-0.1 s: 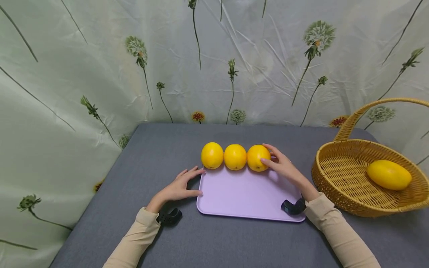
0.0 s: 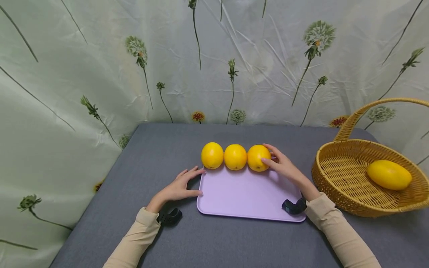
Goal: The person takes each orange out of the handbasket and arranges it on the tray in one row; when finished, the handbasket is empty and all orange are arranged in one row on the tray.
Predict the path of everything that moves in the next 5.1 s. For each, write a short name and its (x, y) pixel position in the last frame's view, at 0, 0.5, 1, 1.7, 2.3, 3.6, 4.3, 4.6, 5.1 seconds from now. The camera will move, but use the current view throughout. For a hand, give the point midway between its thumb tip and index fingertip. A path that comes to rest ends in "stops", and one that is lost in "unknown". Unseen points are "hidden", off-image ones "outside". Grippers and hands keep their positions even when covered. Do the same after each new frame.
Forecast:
orange: (389, 175) (389, 175) (389, 175) (389, 175) (389, 175) (385, 166) (379, 167) (379, 167) (373, 168)
right hand: (262, 153) (267, 151) (280, 150) (317, 157) (345, 157) (379, 163) (378, 166) (378, 168) (370, 162)

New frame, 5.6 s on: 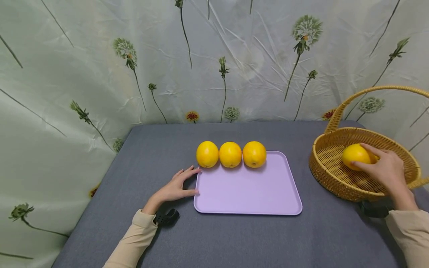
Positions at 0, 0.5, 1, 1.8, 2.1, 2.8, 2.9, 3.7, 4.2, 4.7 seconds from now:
orange: (359, 157) (354, 153) (349, 150) (328, 147) (319, 146) (295, 152) (293, 153) (282, 158) (279, 157) (275, 155)
right hand: (359, 152) (354, 149) (349, 148) (329, 150) (320, 149) (296, 156) (294, 157) (281, 161) (278, 160) (281, 157)

